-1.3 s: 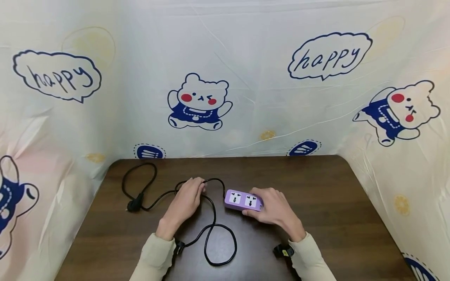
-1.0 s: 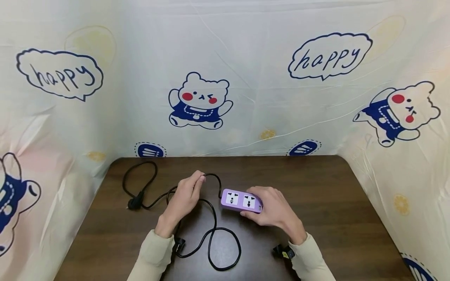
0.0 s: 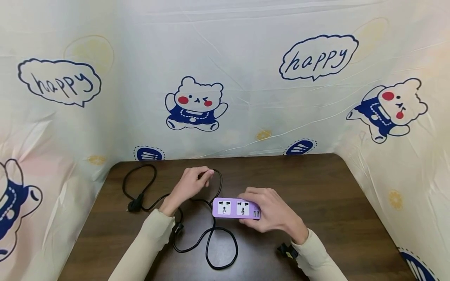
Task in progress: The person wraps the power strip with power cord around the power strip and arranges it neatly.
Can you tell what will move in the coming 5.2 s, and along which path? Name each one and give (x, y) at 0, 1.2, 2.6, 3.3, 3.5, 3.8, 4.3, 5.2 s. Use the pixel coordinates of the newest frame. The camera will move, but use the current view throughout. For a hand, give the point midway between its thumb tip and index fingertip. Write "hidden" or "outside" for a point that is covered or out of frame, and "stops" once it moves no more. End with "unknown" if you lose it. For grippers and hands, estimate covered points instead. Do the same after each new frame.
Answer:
purple power strip with black cord: (236, 209) (236, 193) (244, 190) (247, 189) (246, 189) (245, 189) (242, 196) (243, 198)
left hand: (205, 176) (219, 202) (217, 207) (212, 204) (210, 203) (210, 203) (215, 196) (211, 185)
right hand: (232, 213) (228, 200) (240, 197) (242, 194) (242, 194) (240, 195) (238, 202) (239, 204)

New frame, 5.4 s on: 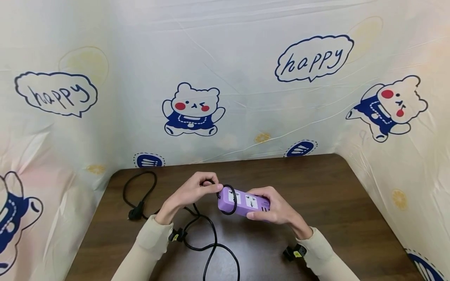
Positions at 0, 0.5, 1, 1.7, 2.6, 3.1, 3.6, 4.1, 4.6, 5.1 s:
purple power strip with black cord: (243, 203) (242, 205) (243, 205) (241, 205) (238, 198) (240, 194) stops
left hand: (212, 190) (212, 193) (216, 191) (220, 191) (219, 187) (220, 185) (218, 187) (215, 192) (218, 207) (224, 214)
right hand: (239, 209) (237, 212) (237, 210) (237, 210) (236, 201) (238, 198) stops

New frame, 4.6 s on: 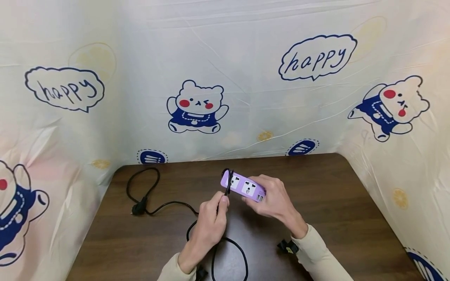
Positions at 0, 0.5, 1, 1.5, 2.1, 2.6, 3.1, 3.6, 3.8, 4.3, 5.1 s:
purple power strip with black cord: (243, 186) (242, 187) (245, 187) (247, 186) (246, 190) (244, 195) (242, 199) (241, 200) (239, 202) (240, 205) (240, 207)
left hand: (221, 202) (226, 210) (225, 210) (222, 213) (219, 211) (217, 206) (213, 204) (214, 196) (214, 194) (217, 187) (215, 185)
right hand: (238, 191) (237, 193) (239, 194) (241, 193) (241, 197) (240, 205) (238, 205) (237, 206) (236, 208) (235, 211) (235, 212)

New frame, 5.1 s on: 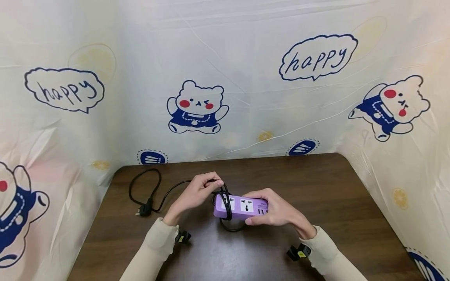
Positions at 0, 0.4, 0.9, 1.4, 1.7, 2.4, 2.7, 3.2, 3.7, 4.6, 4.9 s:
purple power strip with black cord: (240, 208) (240, 208) (239, 202) (239, 194) (240, 192) (245, 188) (246, 187) (254, 183) (253, 184) (244, 201) (240, 207)
left hand: (215, 186) (216, 188) (219, 190) (220, 186) (221, 189) (226, 208) (225, 213) (221, 219) (218, 218) (216, 208) (219, 203)
right hand: (235, 213) (234, 215) (234, 208) (235, 202) (235, 199) (238, 194) (240, 193) (248, 190) (248, 192) (239, 209) (237, 216)

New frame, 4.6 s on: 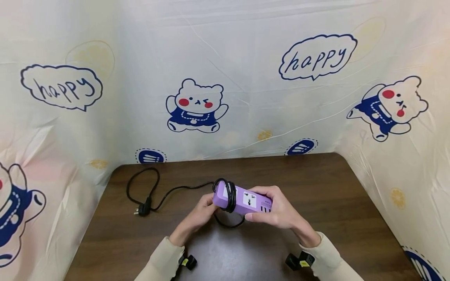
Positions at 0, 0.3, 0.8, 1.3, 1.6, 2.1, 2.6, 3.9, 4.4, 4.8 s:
purple power strip with black cord: (243, 200) (239, 206) (236, 211) (238, 213) (236, 215) (236, 209) (235, 203) (238, 193) (244, 189) (243, 187)
left hand: (214, 207) (217, 202) (219, 193) (216, 195) (216, 197) (217, 196) (218, 194) (220, 202) (221, 205) (223, 207)
right hand: (238, 209) (236, 216) (233, 218) (233, 221) (233, 221) (233, 213) (233, 208) (235, 200) (238, 196) (238, 194)

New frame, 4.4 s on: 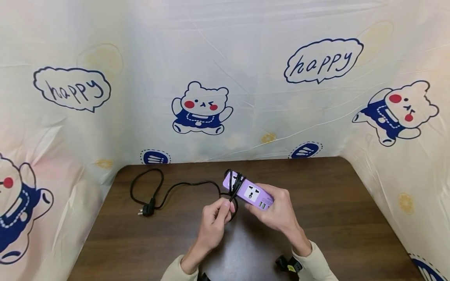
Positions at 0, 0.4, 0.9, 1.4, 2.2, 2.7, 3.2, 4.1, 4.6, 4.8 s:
purple power strip with black cord: (247, 191) (247, 190) (249, 188) (251, 188) (249, 191) (244, 199) (242, 203) (237, 218) stops
left hand: (224, 207) (227, 209) (225, 211) (223, 215) (222, 215) (224, 210) (220, 206) (219, 198) stops
right hand: (242, 198) (242, 196) (243, 196) (245, 195) (244, 199) (238, 207) (238, 211) (233, 224) stops

